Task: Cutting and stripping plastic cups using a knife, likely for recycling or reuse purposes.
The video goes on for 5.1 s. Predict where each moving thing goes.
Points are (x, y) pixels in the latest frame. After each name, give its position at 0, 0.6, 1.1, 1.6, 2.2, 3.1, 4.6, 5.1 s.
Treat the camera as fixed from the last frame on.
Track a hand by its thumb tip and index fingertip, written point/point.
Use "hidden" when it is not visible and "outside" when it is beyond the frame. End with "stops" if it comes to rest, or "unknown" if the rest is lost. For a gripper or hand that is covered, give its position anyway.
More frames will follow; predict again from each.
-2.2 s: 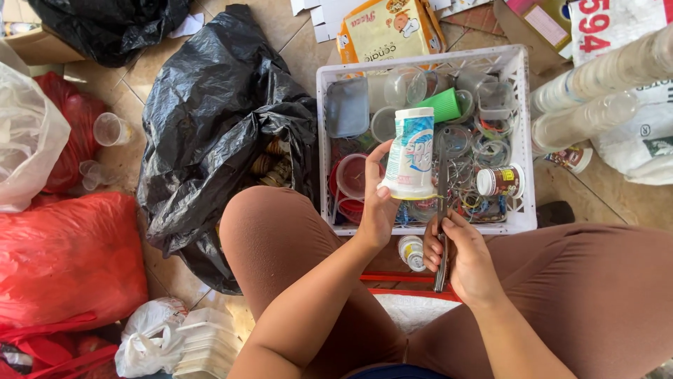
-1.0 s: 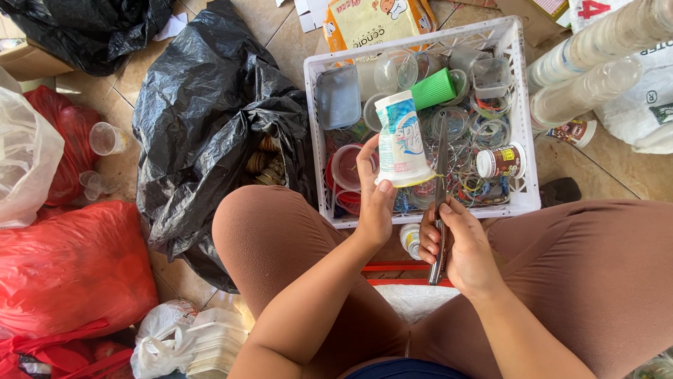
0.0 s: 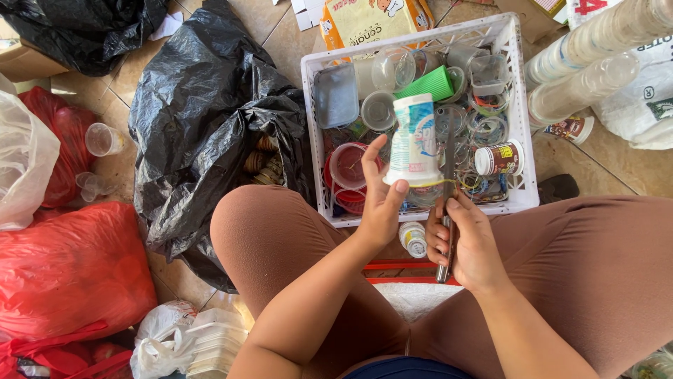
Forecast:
white printed plastic cup: (414, 140) (394, 130) (431, 152) (403, 134) (425, 148) (398, 125) (392, 127) (421, 143)
kitchen knife: (448, 198) (434, 197) (460, 191) (436, 201) (452, 194) (438, 196) (435, 199) (454, 191)
left hand: (400, 182)/(380, 136) (385, 171)/(357, 128) (420, 191)/(392, 138) (398, 176)/(367, 131) (432, 193)/(395, 137) (392, 166)/(378, 126) (410, 172)/(380, 127) (440, 194)/(410, 139)
right hand: (451, 199)/(440, 213) (438, 203)/(429, 215) (460, 192)/(450, 207) (440, 204)/(431, 218) (455, 196)/(445, 210) (441, 199)/(432, 211) (439, 202)/(432, 217) (458, 194)/(447, 210)

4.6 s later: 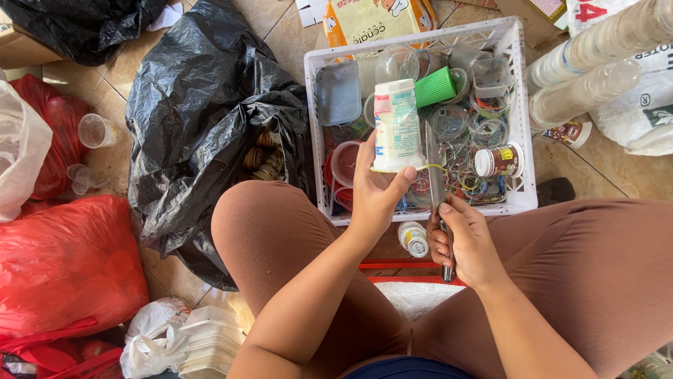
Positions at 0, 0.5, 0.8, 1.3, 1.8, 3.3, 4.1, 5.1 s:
white printed plastic cup: (397, 126) (426, 144) (431, 144) (430, 142) (398, 128) (406, 148) (407, 148) (428, 157)
kitchen knife: (437, 200) (458, 192) (459, 193) (459, 192) (442, 198) (450, 200) (447, 201) (462, 198)
left hand: (415, 172)/(385, 127) (445, 195)/(415, 140) (420, 179)/(411, 143) (431, 182)/(405, 136) (413, 165)/(374, 126) (437, 191)/(387, 137) (437, 187)/(384, 132) (447, 201)/(399, 133)
right hand: (442, 203)/(434, 218) (461, 196)/(450, 211) (462, 195)/(451, 211) (462, 194)/(451, 211) (446, 200)/(439, 215) (452, 200)/(444, 218) (451, 203)/(443, 220) (466, 195)/(456, 211)

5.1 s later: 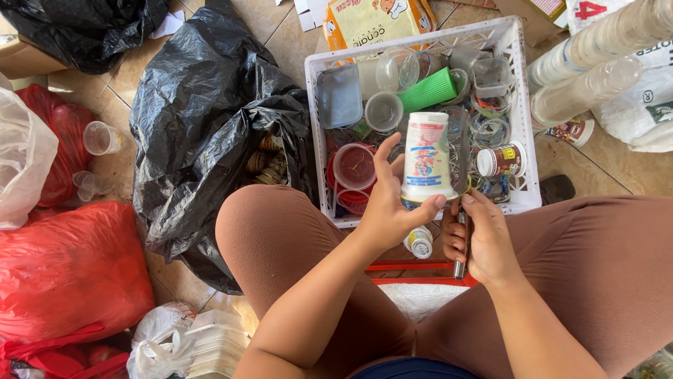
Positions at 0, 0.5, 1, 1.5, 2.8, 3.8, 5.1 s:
white printed plastic cup: (427, 157) (402, 140) (401, 137) (428, 155) (418, 143) (428, 159) (388, 143)
kitchen knife: (463, 198) (446, 197) (447, 197) (461, 195) (446, 180) (464, 198) (435, 202)
left hand: (447, 201)/(398, 134) (430, 181)/(367, 129) (415, 178)/(374, 125) (436, 200)/(398, 135) (426, 192)/(379, 127) (439, 216)/(381, 138) (403, 192)/(346, 124)
right hand: (466, 195)/(457, 211) (450, 201)/(442, 216) (451, 200)/(444, 215) (463, 195)/(455, 211) (459, 178)/(440, 203) (477, 191)/(451, 214) (442, 209)/(437, 237)

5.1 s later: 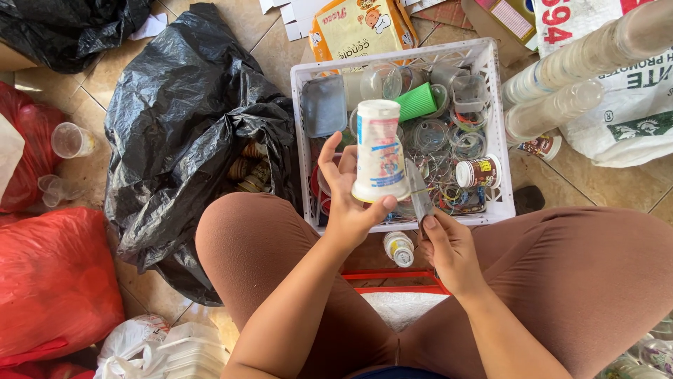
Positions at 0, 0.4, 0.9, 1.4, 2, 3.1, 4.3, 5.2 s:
white printed plastic cup: (380, 151) (391, 154) (418, 166) (374, 141) (381, 146) (344, 134) (385, 153) (371, 146)
kitchen knife: (423, 208) (424, 206) (439, 207) (418, 207) (437, 200) (413, 211) (425, 215) (421, 217)
left hand: (393, 199)/(337, 132) (400, 200)/(351, 133) (425, 214)/(381, 144) (394, 180)/(344, 134) (404, 190)/(348, 133) (373, 186)/(303, 122) (398, 206)/(353, 133) (396, 193)/(339, 129)
right hand: (429, 215)/(425, 243) (429, 210)/(429, 241) (443, 202)/(433, 231) (425, 209)/(421, 237) (444, 198)/(423, 211) (420, 222)/(415, 190) (429, 229)/(426, 185) (426, 230)/(421, 188)

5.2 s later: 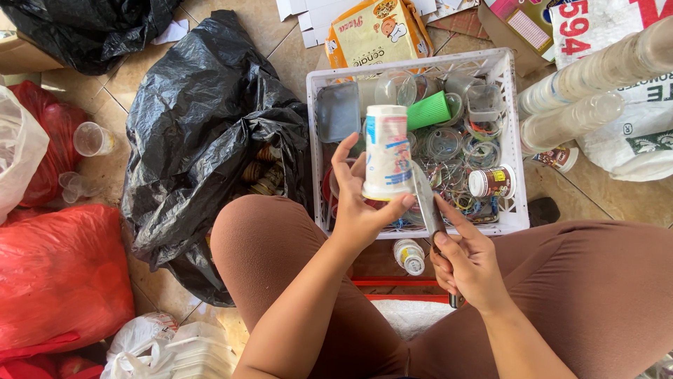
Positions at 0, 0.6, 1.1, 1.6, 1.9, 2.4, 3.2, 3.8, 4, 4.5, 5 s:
white printed plastic cup: (387, 153) (398, 147) (375, 137) (368, 134) (363, 138) (359, 136) (365, 138) (405, 158) (416, 166) (416, 164) (399, 156)
kitchen knife: (433, 225) (442, 223) (434, 223) (428, 223) (424, 228) (429, 225) (427, 227) (442, 223) (450, 220) (452, 218) (441, 224)
left hand: (410, 200)/(356, 135) (403, 194)/(360, 134) (380, 183)/(334, 128) (377, 181)/(329, 126) (379, 184)/(329, 126) (374, 185)/(324, 123) (376, 188)/(328, 126) (407, 209)/(368, 136) (418, 216)/(383, 141) (421, 215)/(380, 142) (405, 203)/(362, 141)
right hand: (438, 239)/(435, 196) (447, 233)/(444, 190) (439, 235)/(436, 194) (435, 235)/(430, 197) (434, 239)/(425, 201) (436, 235)/(429, 197) (435, 238)/(427, 200) (447, 232)/(447, 192) (454, 228)/(458, 188) (457, 226)/(461, 186) (446, 228)/(445, 187)

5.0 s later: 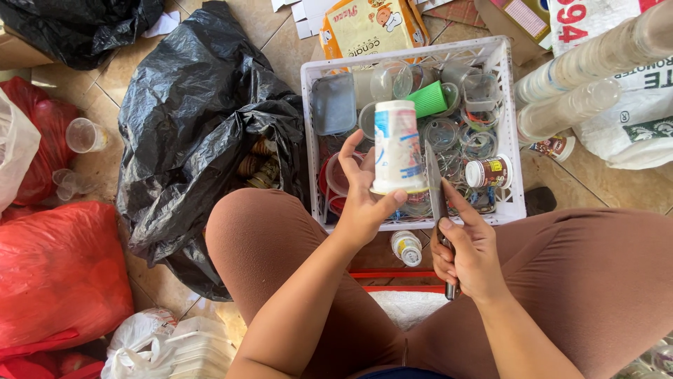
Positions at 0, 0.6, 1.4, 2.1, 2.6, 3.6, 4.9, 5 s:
white printed plastic cup: (397, 147) (397, 155) (406, 161) (410, 154) (414, 150) (411, 151) (425, 162) (429, 166)
kitchen knife: (440, 216) (434, 200) (441, 212) (448, 213) (451, 213) stops
left hand: (403, 196)/(360, 133) (392, 195)/(367, 137) (419, 206)/(368, 144) (419, 197)/(374, 144) (403, 188)/(373, 143) (407, 196)/(373, 137) (414, 210)/(380, 138) (422, 212)/(387, 141)
right hand: (445, 220)/(444, 179) (438, 210)/(438, 168) (450, 218)/(450, 178) (452, 218)/(454, 178) (454, 221)/(454, 179) (452, 225)/(452, 179) (455, 222)/(447, 215) (459, 219)/(453, 216)

